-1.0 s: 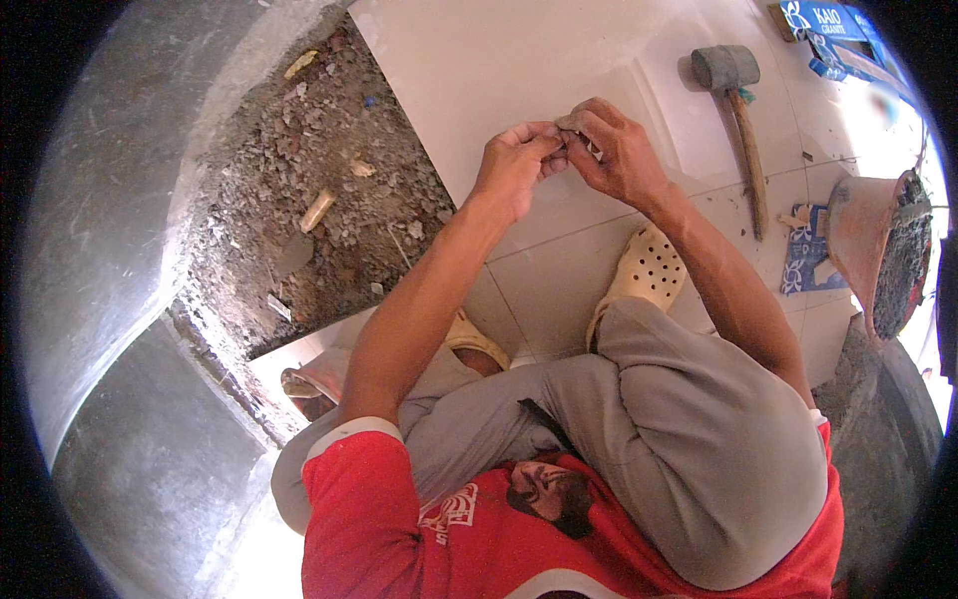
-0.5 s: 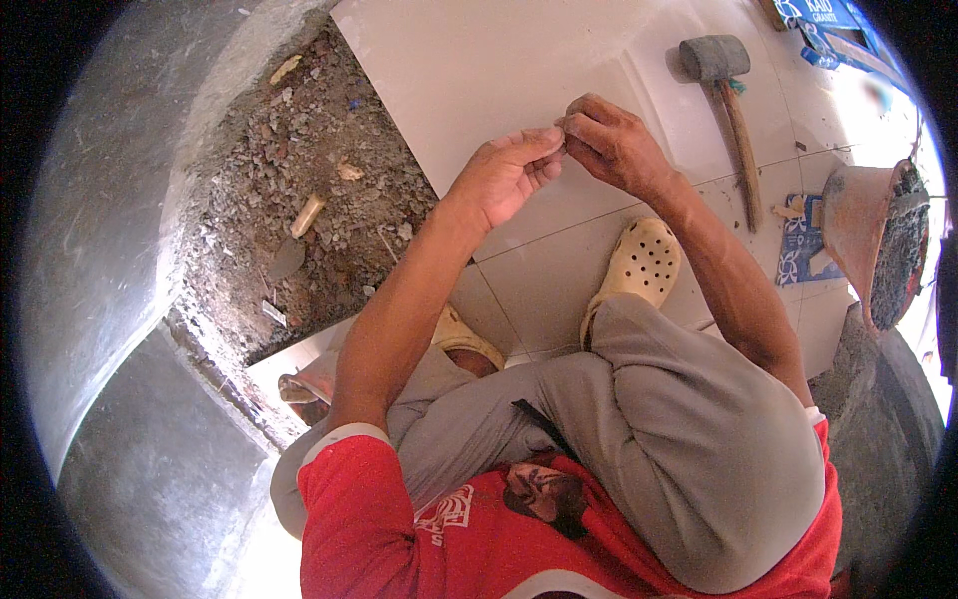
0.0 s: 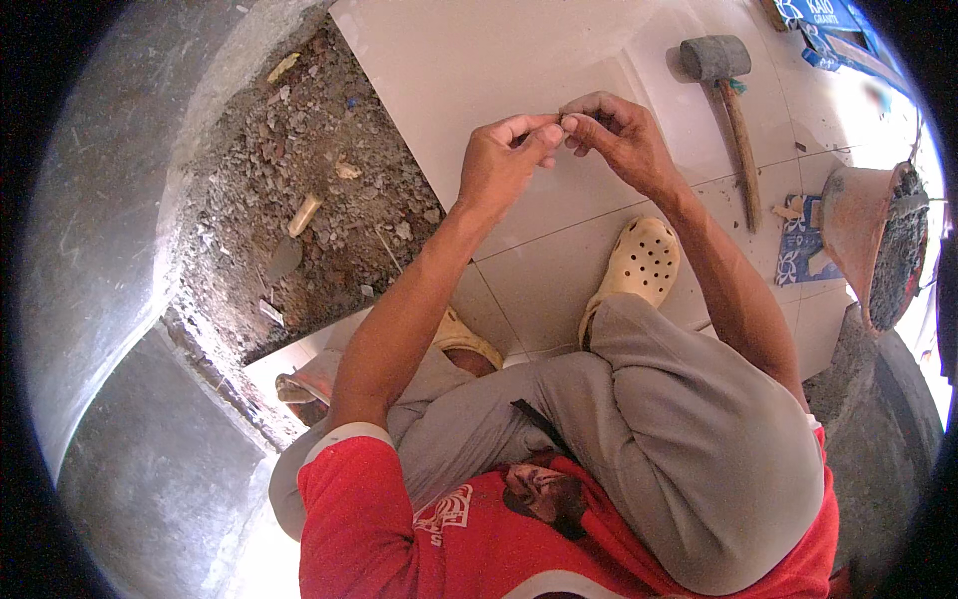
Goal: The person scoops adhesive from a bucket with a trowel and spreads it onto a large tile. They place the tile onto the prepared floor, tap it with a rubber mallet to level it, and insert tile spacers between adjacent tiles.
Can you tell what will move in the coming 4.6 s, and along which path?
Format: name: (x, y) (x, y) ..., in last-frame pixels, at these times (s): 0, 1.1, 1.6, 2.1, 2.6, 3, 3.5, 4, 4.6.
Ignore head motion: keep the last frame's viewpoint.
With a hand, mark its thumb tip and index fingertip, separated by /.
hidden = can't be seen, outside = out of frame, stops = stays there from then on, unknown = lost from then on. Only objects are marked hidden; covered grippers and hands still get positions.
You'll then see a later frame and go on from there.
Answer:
small brown cardboard spacer: (560, 118) (577, 113) (608, 28) outside hidden hidden hidden outside hidden
left hand: (560, 130)/(557, 126) (573, 124)/(569, 111) (599, 36)/(585, 22) (588, 54)/(572, 28) (590, 56)/(572, 27) (592, 59)/(572, 28) (591, 62)/(563, 27) stops
right hand: (569, 121)/(566, 122) (587, 118)/(586, 123) (622, 21)/(622, 27) outside outside outside outside outside outside

